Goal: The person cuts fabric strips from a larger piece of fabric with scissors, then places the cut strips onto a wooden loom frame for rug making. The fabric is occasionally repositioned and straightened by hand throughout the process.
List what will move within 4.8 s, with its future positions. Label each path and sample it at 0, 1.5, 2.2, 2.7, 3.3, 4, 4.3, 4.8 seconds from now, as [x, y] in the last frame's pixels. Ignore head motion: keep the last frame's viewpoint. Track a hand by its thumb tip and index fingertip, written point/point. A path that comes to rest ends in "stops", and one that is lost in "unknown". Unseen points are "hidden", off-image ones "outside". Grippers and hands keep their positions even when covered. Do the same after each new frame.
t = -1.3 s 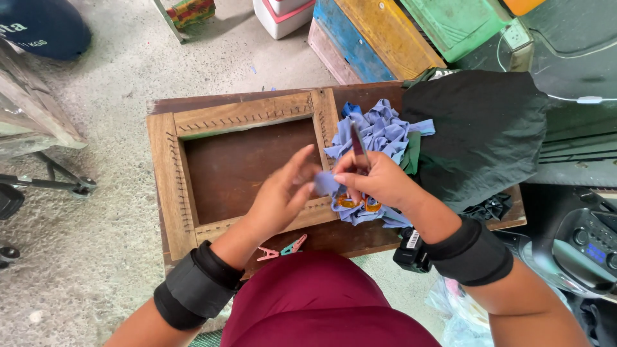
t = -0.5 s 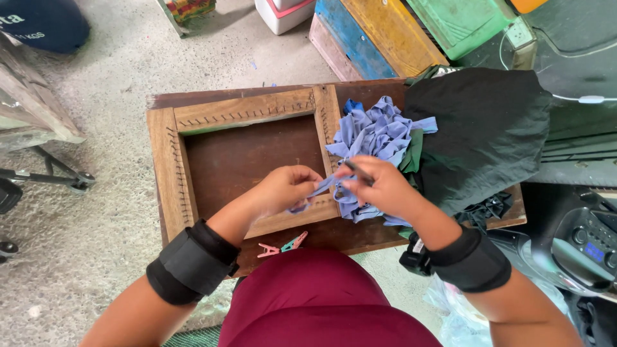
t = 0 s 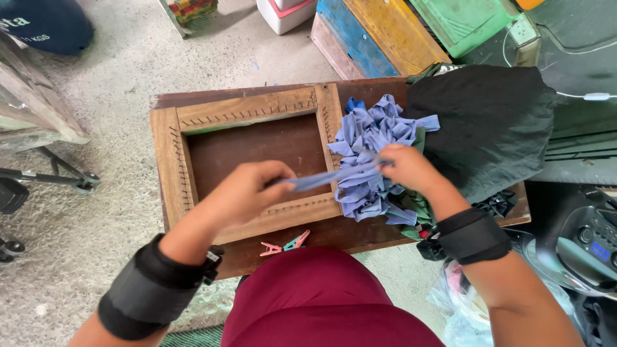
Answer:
orange-handled scissors: [388, 163] [480, 131] [364, 169] [382, 129] [383, 169] [312, 191] stops
long lavender fabric strip: [323, 178] [257, 159] [221, 139] [329, 165] [263, 131] [283, 179] [318, 157] [290, 141]
left hand: [291, 191]/[294, 187] [202, 159]/[216, 131] [171, 132]/[229, 128] [321, 171]/[320, 125] [256, 127]/[265, 124] [265, 198]/[284, 184] [303, 179]/[300, 155] [286, 135]/[302, 122]
right hand: [379, 169]/[376, 163] [470, 118]/[466, 114] [343, 189]/[331, 178] [356, 161]/[353, 148] [359, 174]/[353, 162] [279, 179]/[268, 144] [361, 152]/[352, 147] [360, 175]/[357, 170]

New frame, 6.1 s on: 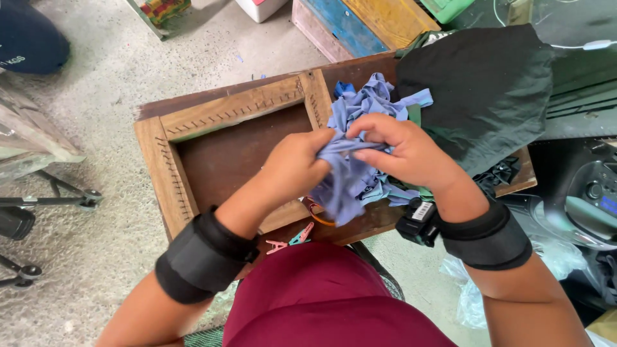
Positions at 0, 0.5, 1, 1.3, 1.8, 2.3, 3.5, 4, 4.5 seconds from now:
long lavender fabric strip: [340, 172] [282, 128] [224, 126] [275, 123] [198, 137] [328, 159] [242, 122] [255, 133] [140, 121]
left hand: [329, 158]/[338, 148] [305, 147]/[300, 129] [195, 105]/[207, 112] [291, 136]/[288, 87] [169, 121]/[179, 107] [347, 166]/[339, 134] [224, 111]/[229, 120] [257, 120]/[268, 110] [68, 111]/[83, 83]
right hand: [360, 157]/[353, 139] [391, 135]/[386, 125] [413, 136]/[404, 125] [387, 132]/[376, 121] [421, 128]/[411, 114] [350, 152]/[339, 136] [412, 118]/[407, 113] [333, 165]/[325, 107] [386, 108]/[377, 105]

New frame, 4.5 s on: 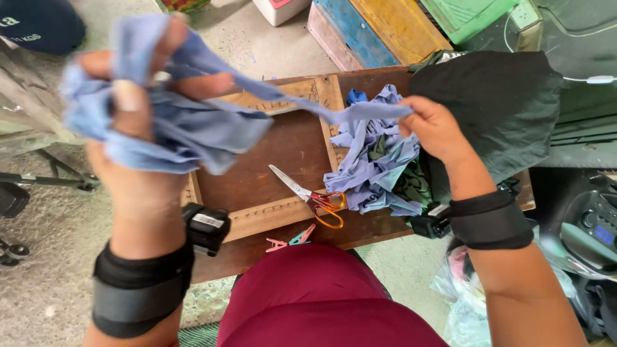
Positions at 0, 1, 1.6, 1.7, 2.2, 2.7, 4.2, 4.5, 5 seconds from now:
long lavender fabric strip: [169, 111] [214, 113] [219, 135] [172, 131] [327, 171] [196, 130] [271, 149] [171, 122] [303, 178]
left hand: [119, 95]/[132, 69] [203, 99]/[219, 71] [190, 114]/[197, 114] [138, 117]/[145, 119] [331, 172]/[327, 149] [198, 127]/[191, 108] [264, 138]/[266, 124] [156, 112]/[159, 107] [313, 154]/[313, 151]
right hand: [403, 122]/[394, 118] [423, 123]/[418, 120] [403, 158]/[398, 150] [421, 158]/[414, 152] [352, 167]/[352, 155] [441, 139]/[434, 134] [401, 160]/[391, 146] [438, 142]/[432, 140] [350, 169]/[345, 153]

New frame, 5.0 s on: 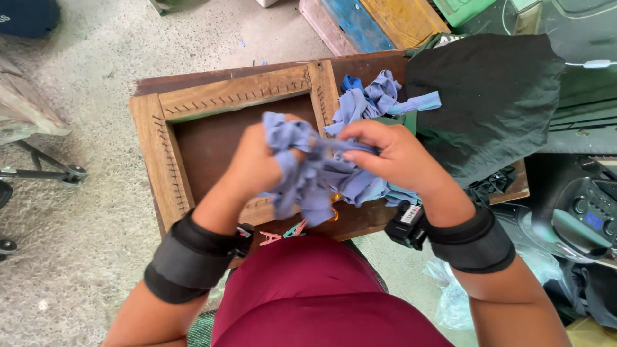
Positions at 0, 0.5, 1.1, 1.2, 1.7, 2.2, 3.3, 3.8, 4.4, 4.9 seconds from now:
long lavender fabric strip: [299, 169] [235, 130] [242, 135] [208, 125] [279, 153] [188, 114] [152, 111] [304, 168] [245, 143] [244, 139]
left hand: [310, 144]/[309, 141] [246, 121]/[237, 101] [239, 121]/[231, 104] [206, 112]/[197, 97] [294, 162]/[298, 136] [174, 105]/[158, 93] [113, 104]/[104, 93] [314, 179]/[312, 150] [260, 144]/[254, 111] [254, 142]/[240, 124]
right hand: [348, 158]/[342, 142] [399, 135]/[394, 137] [391, 150]/[384, 143] [409, 139]/[401, 136] [365, 137]/[363, 129] [361, 162]/[358, 146] [365, 157]/[361, 143] [331, 152]/[325, 142] [379, 130]/[376, 125] [376, 151]/[370, 141]

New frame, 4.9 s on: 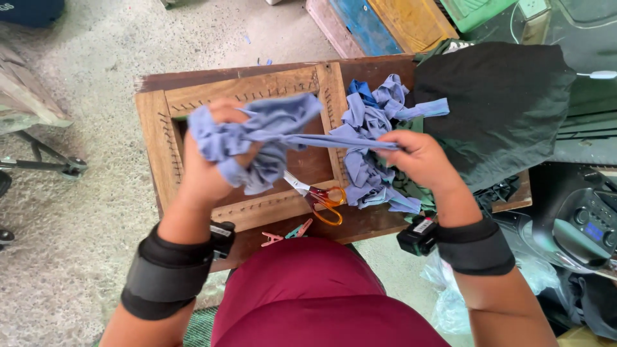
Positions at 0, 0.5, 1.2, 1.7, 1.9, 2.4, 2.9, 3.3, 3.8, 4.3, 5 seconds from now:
long lavender fabric strip: [251, 142] [323, 170] [221, 147] [274, 154] [214, 141] [230, 159] [97, 137] [228, 168] [161, 111] [303, 169] [265, 153]
left hand: [262, 146]/[249, 128] [344, 196]/[339, 156] [238, 154]/[220, 110] [292, 164]/[284, 151] [216, 138]/[205, 124] [232, 160]/[218, 144] [126, 168]/[118, 114] [234, 185]/[237, 102] [117, 111]/[101, 95] [313, 191]/[320, 161] [277, 184]/[279, 151]
right hand: [382, 157]/[376, 147] [350, 174]/[344, 164] [420, 119]/[413, 116] [378, 150]/[372, 136] [435, 128]/[429, 119] [318, 191]/[311, 129] [309, 182]/[294, 133] [335, 145]/[327, 144] [394, 137]/[393, 134] [332, 162]/[319, 147] [356, 145]/[350, 139]

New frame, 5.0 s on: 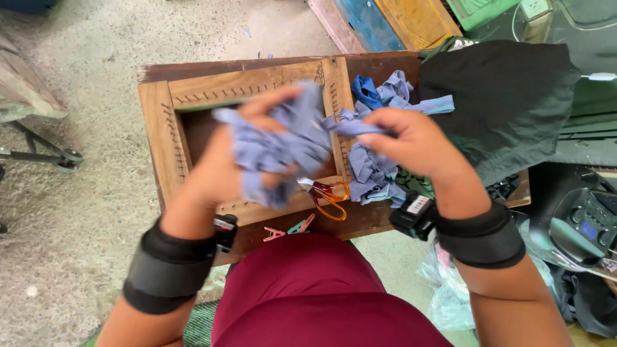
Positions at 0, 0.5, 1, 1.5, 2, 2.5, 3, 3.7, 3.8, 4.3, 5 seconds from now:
long lavender fabric strip: [275, 147] [233, 155] [280, 183] [282, 190] [269, 155] [259, 142] [304, 170] [287, 152] [297, 152] [265, 161] [292, 134]
heap of lavender fabric scraps: [372, 176] [372, 176] [372, 176] [372, 176] [372, 176] [372, 176] [372, 176] [372, 176] [372, 176] [367, 174] [379, 157]
left hand: [287, 178]/[291, 145] [249, 172]/[245, 145] [277, 207]/[287, 177] [276, 212]/[292, 179] [281, 171]/[282, 112] [261, 162]/[262, 130] [312, 192]/[323, 128] [295, 182]/[301, 145] [313, 183]/[312, 148] [278, 176]/[275, 157] [308, 147]/[305, 122]
right hand: [365, 143]/[359, 137] [379, 138]/[377, 141] [353, 121]/[354, 120] [355, 115]/[353, 109] [359, 149]/[367, 151] [391, 147]/[384, 140] [352, 157]/[352, 149] [376, 158]/[366, 161] [350, 167]/[345, 171] [369, 204]/[367, 145] [403, 165]/[407, 129]

